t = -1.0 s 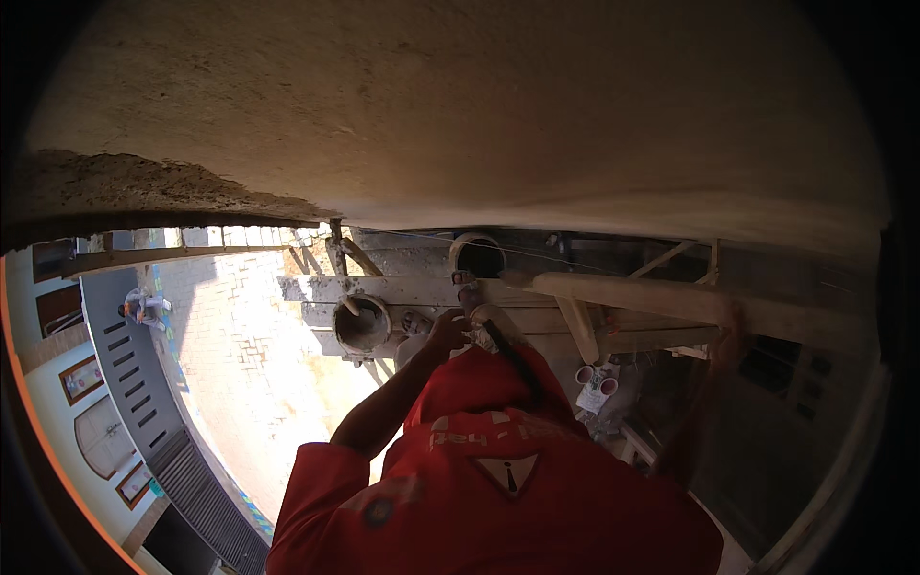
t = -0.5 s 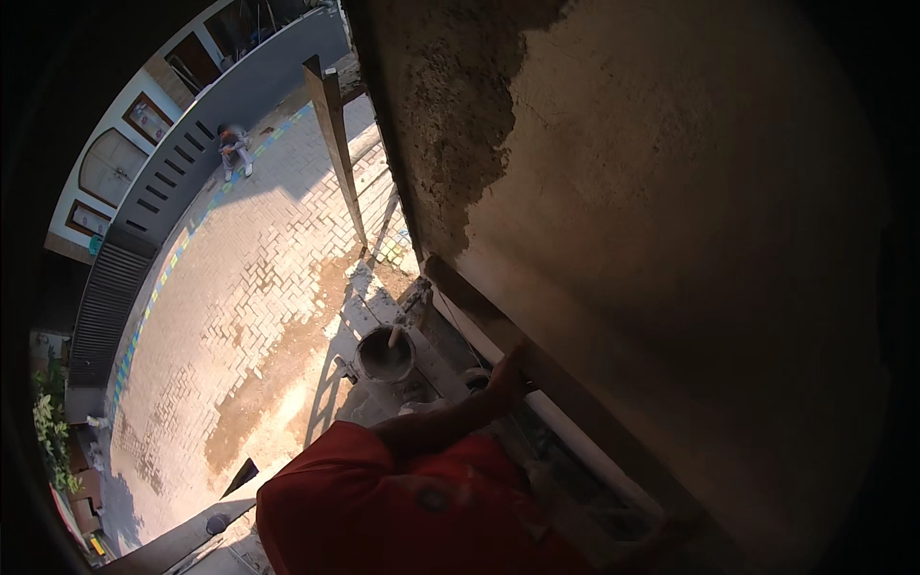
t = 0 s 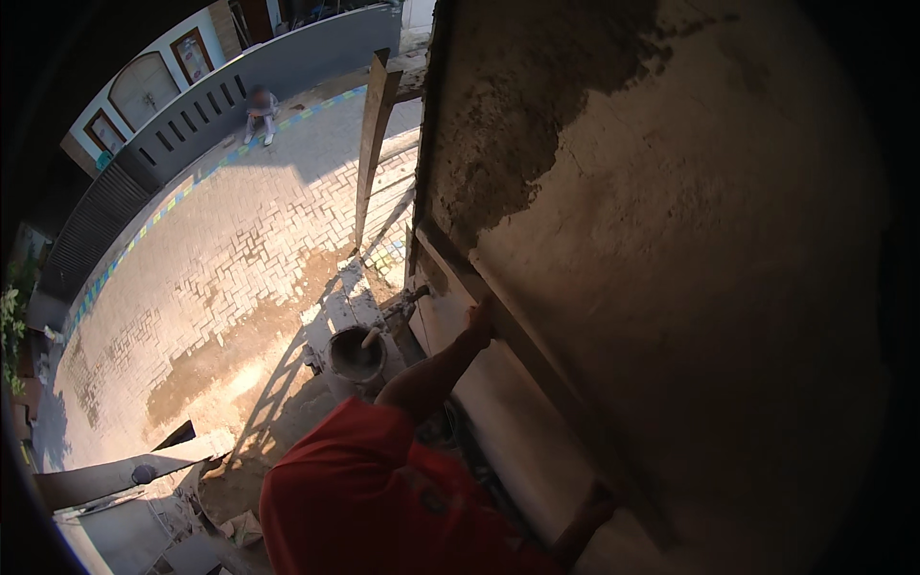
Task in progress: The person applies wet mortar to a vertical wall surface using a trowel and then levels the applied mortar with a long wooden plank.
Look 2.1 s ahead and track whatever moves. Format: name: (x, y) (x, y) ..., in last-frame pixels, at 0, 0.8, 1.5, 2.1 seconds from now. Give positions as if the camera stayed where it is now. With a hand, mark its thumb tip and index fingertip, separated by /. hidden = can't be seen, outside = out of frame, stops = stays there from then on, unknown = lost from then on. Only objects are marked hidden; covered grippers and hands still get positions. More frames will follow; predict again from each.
long wooden plank: (546, 374) (559, 347) (570, 358) (547, 325)
left hand: (493, 292)/(490, 305) (507, 254)/(501, 269) (535, 289)/(529, 306) (509, 247)/(503, 260)
right hand: (600, 486)/(616, 484) (593, 473)/(609, 475) (626, 507)/(639, 504) (595, 468)/(618, 469)

